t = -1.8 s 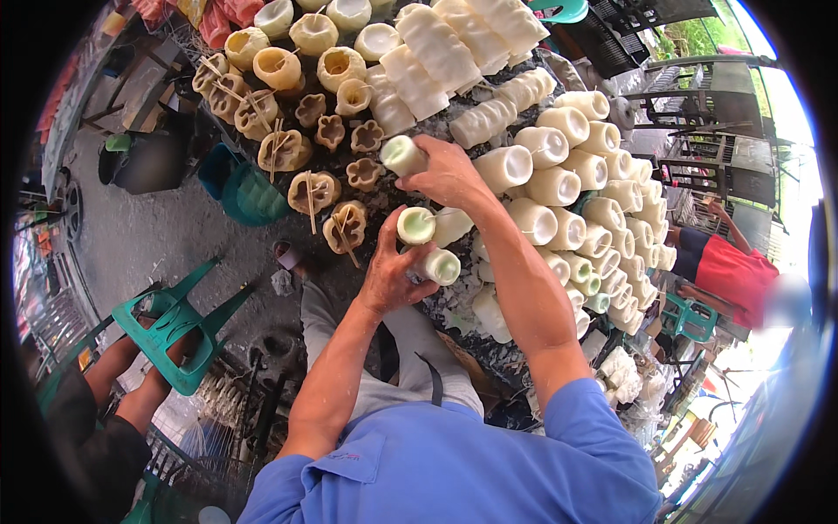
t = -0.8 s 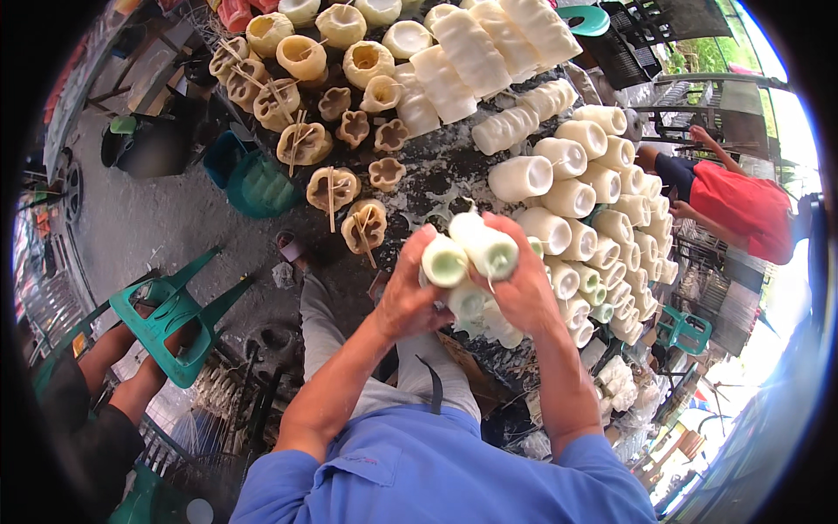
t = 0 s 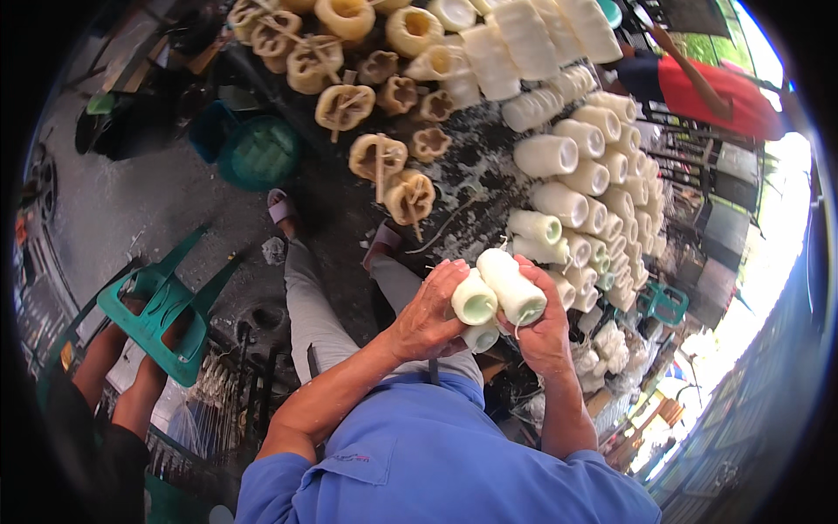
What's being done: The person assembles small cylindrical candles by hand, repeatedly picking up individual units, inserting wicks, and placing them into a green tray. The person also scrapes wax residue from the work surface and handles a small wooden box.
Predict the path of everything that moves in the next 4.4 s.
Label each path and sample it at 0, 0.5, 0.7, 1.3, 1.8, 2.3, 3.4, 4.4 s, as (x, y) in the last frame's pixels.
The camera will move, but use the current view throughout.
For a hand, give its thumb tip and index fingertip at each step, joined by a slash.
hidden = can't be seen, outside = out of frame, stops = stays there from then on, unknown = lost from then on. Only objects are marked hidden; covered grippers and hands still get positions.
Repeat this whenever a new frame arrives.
pair of pale green molded candles: (475, 304) (418, 293) (395, 295) (326, 285) (265, 263) (204, 251) (251, 159) hidden
pale green molded candle: (511, 286) (520, 242) (499, 236) (504, 212) (501, 194) (541, 222) (273, 147) hidden
left hand: (467, 334)/(474, 309) (437, 330)/(444, 300) (420, 333)/(423, 303) (366, 319)/(352, 290) (308, 297)/(286, 266) (254, 265)/(224, 248) (272, 164)/(259, 158) (253, 239)/(237, 215)
right hand: (500, 313)/(517, 264) (508, 264)/(525, 227) (490, 255)/(507, 221) (495, 228)/(525, 204) (496, 204)/(521, 176) (515, 246)/(571, 209) (269, 153)/(277, 128) (319, 295)/(310, 271)

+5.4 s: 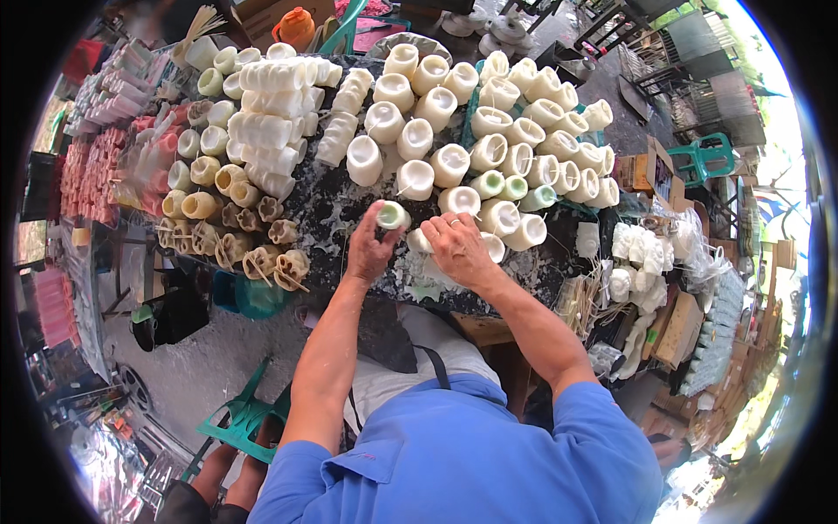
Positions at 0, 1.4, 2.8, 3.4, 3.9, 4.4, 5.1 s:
pale green molded candle: (389, 216) (198, 319) hidden hidden hidden hidden hidden
pale green molded candle: (420, 241) (226, 291) hidden hidden hidden hidden hidden
pale green molded candle: (488, 185) (488, 185) (488, 185) (487, 184) (490, 177) (462, 189) (376, 254)
pale blue molded candle: (538, 198) (538, 198) (538, 198) (534, 207) (582, 241) (575, 251) (401, 236)
left hand: (397, 228)/(378, 200) (229, 309)/(218, 311) (352, 334)/(348, 317) (475, 198)/(483, 171) (483, 191)/(486, 162) (481, 221)/(474, 168) (397, 257)/(376, 236)
right hand: (436, 245)/(432, 231) (233, 296)/(225, 284) (488, 261)/(498, 249) (537, 210)/(550, 205) (590, 254)/(593, 247) (584, 268)/(593, 247) (412, 245)/(401, 217)

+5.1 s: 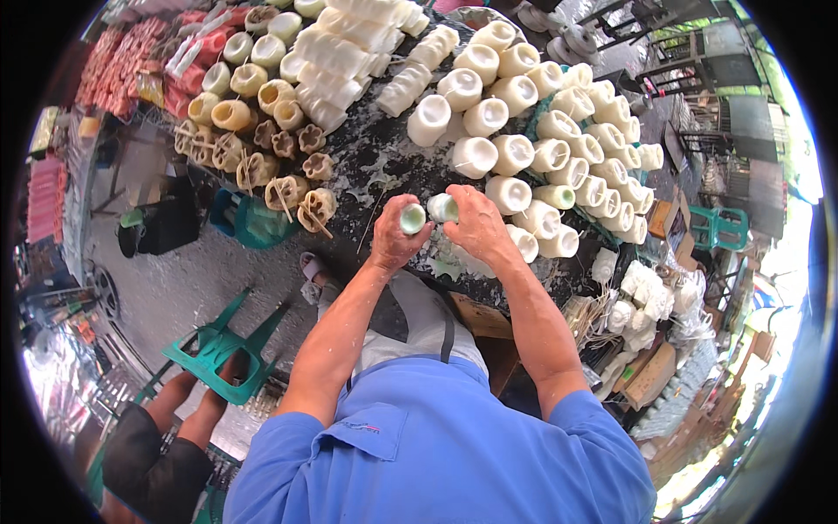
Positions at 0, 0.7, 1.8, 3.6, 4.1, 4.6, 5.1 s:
white molded candle: (475, 254) (475, 254) hidden (462, 252) (455, 270) (411, 287) (367, 308)
pale green molded candle: (411, 217) (305, 291) hidden hidden hidden hidden hidden
pale blue molded candle: (443, 207) (327, 286) hidden hidden hidden hidden hidden
left hand: (430, 226)/(416, 199) (330, 299)/(307, 267) (249, 254)/(240, 249) (408, 241)/(422, 224) (444, 262)/(447, 258) (399, 287)/(407, 283) (367, 326)/(371, 297)
right hand: (452, 220)/(449, 189) (358, 301)/(360, 265) (246, 288)/(246, 279) (464, 266)/(473, 249) (464, 287)/(486, 261) (547, 194)/(565, 202) (548, 194)/(562, 195)

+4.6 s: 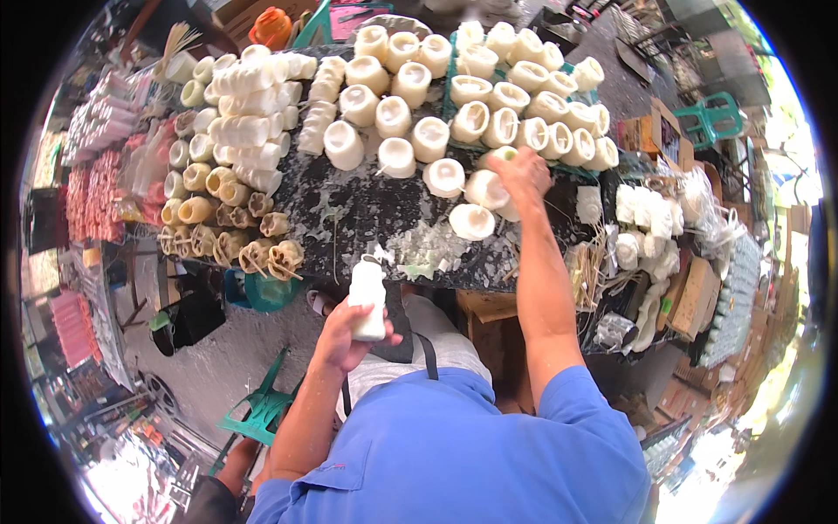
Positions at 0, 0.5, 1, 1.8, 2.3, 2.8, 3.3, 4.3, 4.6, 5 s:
white molded candle: (367, 299) (340, 330) (351, 327) (239, 335) (225, 255) (220, 265) (220, 265) (220, 265) hidden hidden
pale green molded candle: (500, 159) (503, 157) (572, 180) (284, 306) (243, 245) (242, 252) (242, 252) (242, 252) hidden hidden
left hand: (362, 303)/(376, 296) (351, 346)/(354, 319) (363, 354)/(364, 317) (259, 334)/(259, 334) (241, 257)/(236, 251) (276, 305)/(271, 303) (333, 313)/(327, 302) (331, 305)/(329, 299) (283, 326)/(277, 325) (266, 362)/(259, 358)
right hand: (491, 160)/(516, 159) (495, 159)/(514, 154) (580, 196)/(581, 172) (288, 312)/(289, 291) (248, 251)/(247, 236) (285, 290)/(277, 277) (292, 280)/(286, 265) (304, 292)/(310, 289) (343, 304)/(350, 297) (430, 328)/(444, 313)

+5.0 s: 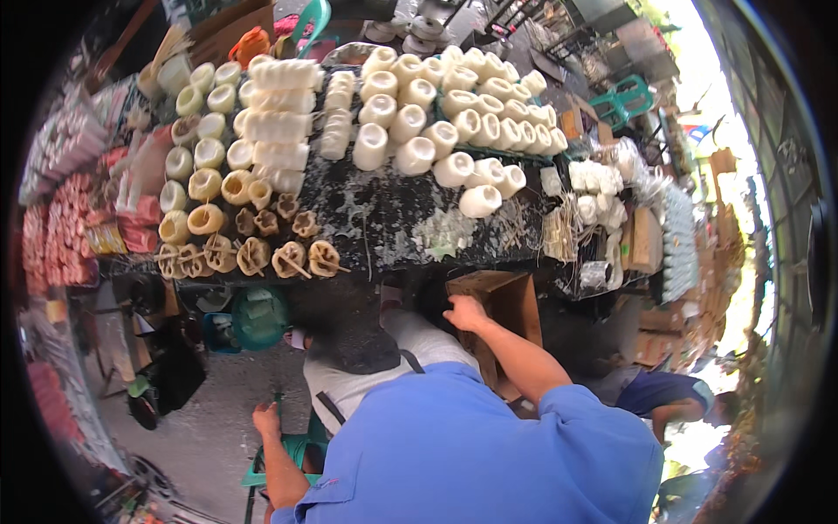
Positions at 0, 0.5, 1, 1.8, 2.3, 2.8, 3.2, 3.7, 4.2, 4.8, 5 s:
thin wick string: hidden (364, 248) (373, 245) (391, 240) (456, 265) (547, 223) hidden hidden hidden hidden hidden
left hand: (275, 403)/(263, 402) (336, 350)/(315, 339) (333, 366)/(313, 350) (378, 232)/(376, 208) (402, 255)/(404, 255) (382, 240)/(362, 209) (406, 234)/(385, 216) (385, 234)/(370, 215) (402, 270)/(396, 248) (412, 250)/(403, 226) (425, 265)/(411, 239)
right hand: (445, 314)/(451, 299) (419, 277)/(422, 263) (354, 254)/(356, 255) (396, 243)/(389, 249) (496, 275)/(494, 285) (534, 219)/(534, 218) (512, 252)/(512, 248) (425, 260)/(420, 246) (436, 239)/(436, 229) (511, 208)/(515, 213) (507, 191)/(506, 167)

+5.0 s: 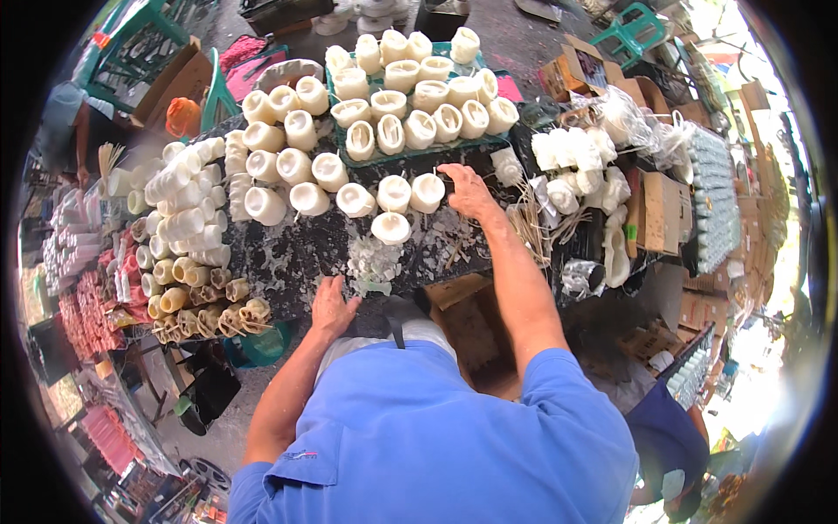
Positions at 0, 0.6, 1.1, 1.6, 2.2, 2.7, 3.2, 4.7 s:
wide white candle mold: (427, 193) (430, 189) (446, 206) (424, 190) stops
small flat scraper: hidden hidden hidden hidden (466, 205) (466, 199) (477, 194) (334, 256)
left hand: (358, 298)/(341, 274) (402, 206)/(392, 175) (393, 204)/(395, 176) (401, 212)/(397, 178) (373, 266)/(364, 242) (339, 322)/(326, 305) (344, 321)/(333, 305) (314, 300)/(332, 306)
right hand: (451, 191)/(444, 163) (427, 203)/(435, 168) (443, 224)/(459, 197) (418, 210)/(429, 171) (462, 195)/(484, 196) (464, 178)/(467, 182) (486, 205)/(490, 204) (338, 265)/(342, 262)

